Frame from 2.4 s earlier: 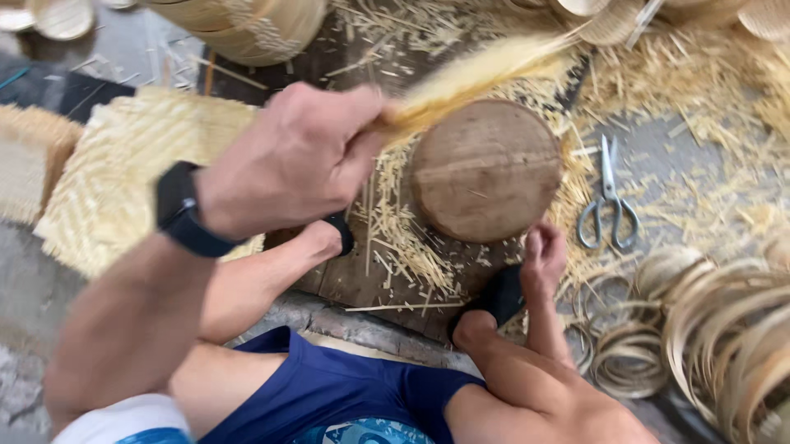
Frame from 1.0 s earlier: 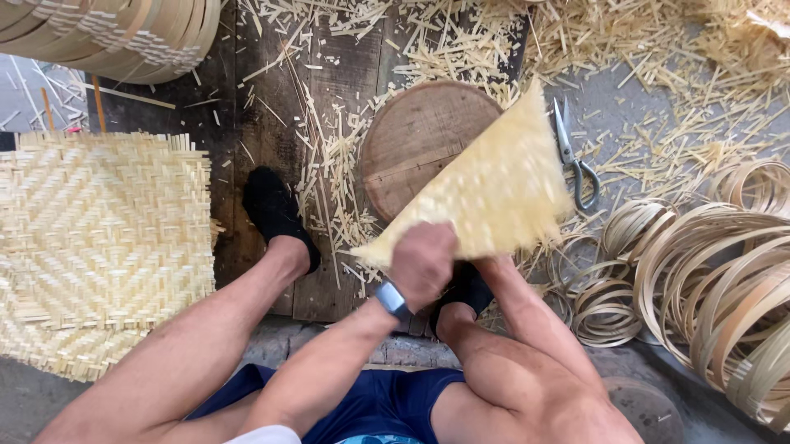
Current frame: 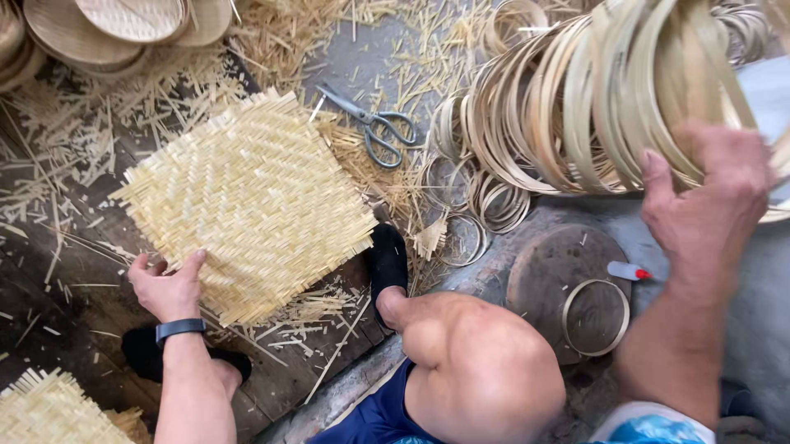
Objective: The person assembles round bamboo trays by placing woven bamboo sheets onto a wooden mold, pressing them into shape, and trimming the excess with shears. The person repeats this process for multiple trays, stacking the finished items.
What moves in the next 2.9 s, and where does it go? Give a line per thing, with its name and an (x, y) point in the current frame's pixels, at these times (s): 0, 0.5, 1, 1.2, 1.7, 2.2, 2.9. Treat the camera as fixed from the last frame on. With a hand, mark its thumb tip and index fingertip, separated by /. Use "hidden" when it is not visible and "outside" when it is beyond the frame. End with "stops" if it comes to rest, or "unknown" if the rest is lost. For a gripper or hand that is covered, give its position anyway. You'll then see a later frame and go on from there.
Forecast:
woven bamboo sheet: (247, 207) (270, 201) stops
large bamboo hoop: (716, 80) outside (499, 90) (301, 171) (216, 187) (239, 195) (269, 200)
left hand: (200, 253)/(143, 255) (188, 245)/(121, 255) (299, 227)/(236, 183) (333, 280)/(347, 255) (72, 262)/(110, 268) (135, 258)/(148, 239) (214, 254)/(206, 246)
right hand: (659, 156)/(693, 130) (778, 167)/(783, 154) (530, 180)/(534, 175) (293, 74)/(313, 119) (320, 88)/(301, 112) (314, 140)/(317, 131) (331, 159)/(330, 151)

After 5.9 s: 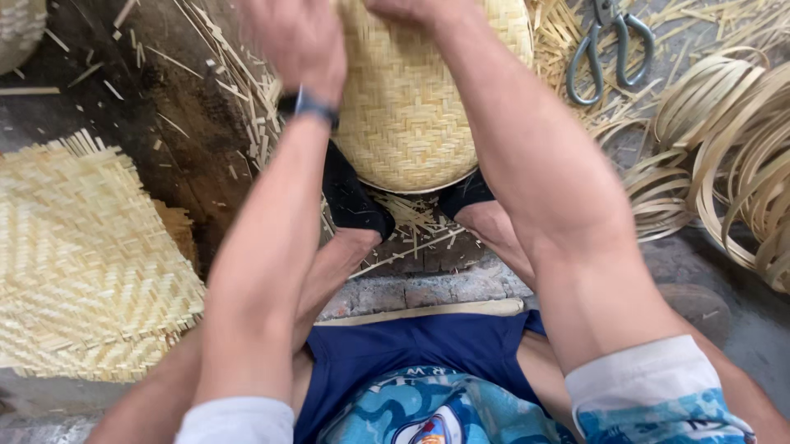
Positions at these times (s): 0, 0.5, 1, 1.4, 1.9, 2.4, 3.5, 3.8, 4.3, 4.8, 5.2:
woven bamboo sheet: (413, 92) (415, 89) (440, 83) (431, 104) (429, 84) (434, 87) (440, 67) (424, 88) (412, 98) stops
round wooden mold: hidden hidden hidden hidden hidden hidden (448, 29) (423, 91) (411, 102) stops
large bamboo hoop: (426, 96) (424, 90) (440, 88) (430, 107) (427, 85) (431, 87) (436, 77) (423, 91) (411, 102) stops
metal shears: (607, 25) (607, 25) (607, 25) (607, 25) (607, 25) (607, 25) (607, 25) (607, 25) (607, 25) (577, 100) (513, 127)
left hand: (303, 5)/(311, 20) (311, 7)/(322, 41) (330, 6)/(318, 8) (403, 184)/(415, 158) (398, 178)/(399, 169) (397, 167)/(409, 159) (226, 64)/(287, 49) (342, 68)/(336, 54) (346, 83)/(309, 79) (460, 57)/(367, 61) (466, 52)/(364, 57)

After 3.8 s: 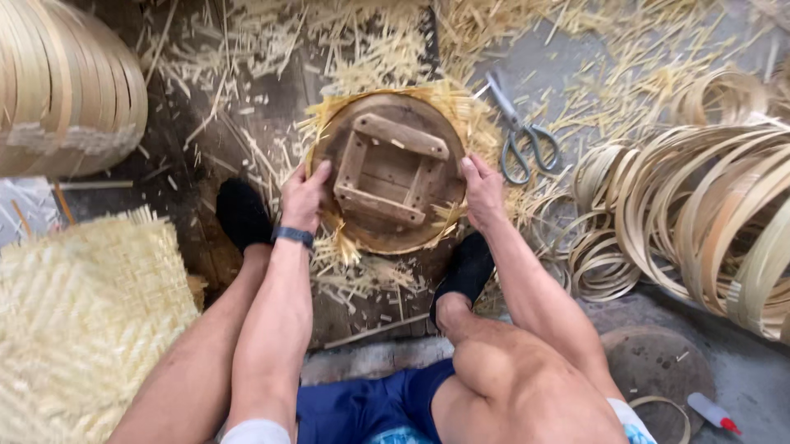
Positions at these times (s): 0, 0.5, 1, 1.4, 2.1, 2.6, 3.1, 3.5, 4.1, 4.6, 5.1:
woven bamboo sheet: (390, 168) (388, 179) (385, 178) (385, 174) (384, 176) (378, 189) (369, 183) (375, 186) (367, 193) (367, 190) (372, 187)
round wooden mold: (390, 170) (388, 183) (386, 182) (385, 178) (385, 180) (382, 191) (371, 187) (375, 191) (367, 195) (368, 194) (372, 189)
large bamboo hoop: (390, 170) (388, 183) (386, 182) (385, 178) (385, 180) (382, 191) (371, 187) (375, 191) (367, 195) (368, 194) (372, 189)
metal shears: (518, 128) (518, 128) (519, 167) (473, 193) (461, 159) (473, 164) (470, 154) (466, 155) (448, 152) (442, 152) (466, 155)
left hand: (327, 159)/(326, 153) (335, 173)/(310, 173) (415, 145)/(347, 155) (418, 141)/(345, 152) (430, 158)/(361, 139) (435, 189)/(380, 141) (425, 204)/(385, 141) (419, 227)/(407, 157) (385, 255)/(416, 195) (417, 211)/(381, 176) (410, 238)/(400, 191)
right hand: (462, 153)/(465, 144) (469, 165)/(483, 157) (514, 202)/(522, 187) (473, 209)/(496, 205) (482, 175)/(497, 172) (481, 175)/(500, 165) (475, 161)/(494, 153) (466, 170)/(486, 157) (470, 161)/(484, 158) (453, 161)/(477, 141) (472, 165)/(489, 152)

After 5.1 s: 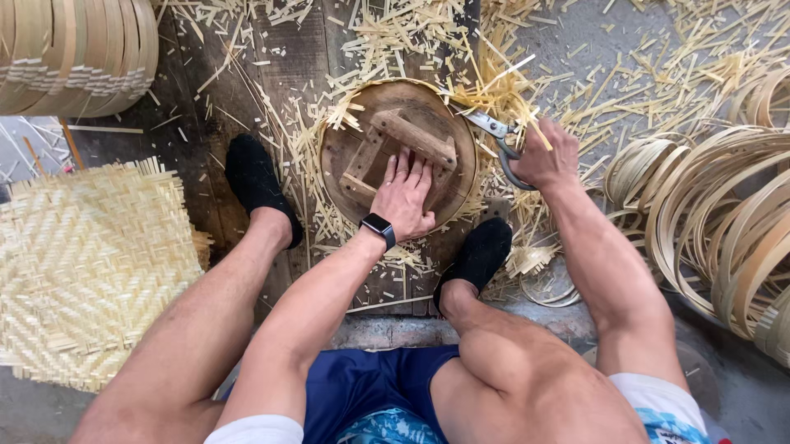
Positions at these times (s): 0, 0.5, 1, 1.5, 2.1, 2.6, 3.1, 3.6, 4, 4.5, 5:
metal shears: (504, 133) (486, 119) (483, 125) (488, 122) (495, 122) (497, 125) (527, 104) (571, 118) stops
left hand: (430, 215)/(427, 163) (408, 227)/(425, 175) (445, 166)/(384, 126) (444, 189)/(410, 128) (431, 211)/(430, 141) (407, 220)/(438, 163) (405, 209)/(436, 180) (429, 94)/(423, 91) (431, 93)/(424, 89) (347, 112)/(342, 107) (334, 174)/(333, 173)
right hand: (507, 145)/(528, 132) (508, 143)/(531, 128) (494, 151)/(518, 125) (503, 141)/(522, 128) (511, 132)/(523, 127) (508, 141)/(532, 129) (533, 127)/(547, 137) (476, 165)/(479, 161) (469, 158)/(473, 161) (471, 182)/(472, 178) (468, 201)/(477, 189)

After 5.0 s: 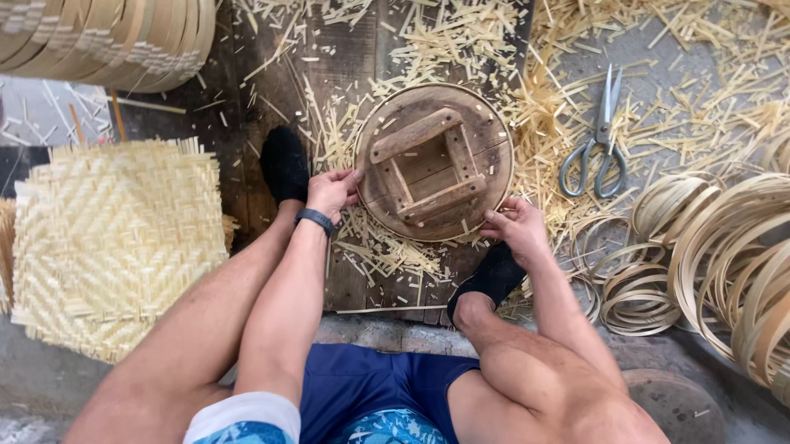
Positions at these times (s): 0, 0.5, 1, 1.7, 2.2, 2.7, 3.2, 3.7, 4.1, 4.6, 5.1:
woven bamboo sheet: hidden hidden hidden (512, 120) (480, 124) (377, 39) (525, 143) (493, 114) (624, 191) (602, 186) (601, 187)
round wooden mold: (433, 163) (431, 153) (434, 150) (518, 148) (511, 184) (469, 157) (438, 129) stops
large bamboo hoop: (433, 163) (431, 153) (434, 150) (515, 128) (483, 124) (395, 47) (551, 160) (513, 127) (633, 204) (606, 200) (605, 201)
white glue bottle with red cap: outside outside outside outside outside outside outside outside (675, 345) (623, 298) (631, 295)
left hand: (358, 171)/(356, 171) (392, 218)/(392, 215) (361, 141)/(346, 133) (441, 191)/(429, 172) (414, 169)/(402, 156) (257, 91)/(238, 65) (439, 163)/(427, 127) (399, 162)/(379, 126) (506, 241)/(507, 222) (502, 243)/(491, 222) (505, 243)/(493, 222)
right hand: (491, 211)/(500, 200) (484, 203)/(486, 202) (485, 184)/(502, 166) (546, 142)/(517, 146) (574, 191)/(537, 154) (508, 201)/(477, 191) (658, 440)/outside (672, 435)/(686, 441) (646, 347)/(693, 314) (610, 302)/(629, 260) (626, 304)/(637, 261)

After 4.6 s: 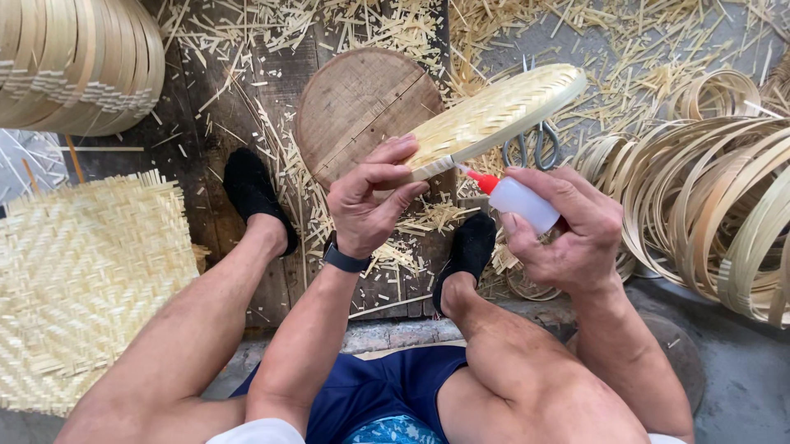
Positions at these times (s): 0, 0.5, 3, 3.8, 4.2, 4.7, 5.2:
white glue bottle with red cap: (518, 201) (521, 198) hidden (670, 370) (685, 383) stops
large bamboo hoop: hidden hidden hidden hidden hidden outside (621, 268)
right hand: (514, 213)/(516, 169) (525, 208)/(523, 169) (625, 229)/(642, 232) (652, 359)/(676, 369) (735, 428)/outside outside (697, 294)/(707, 265)

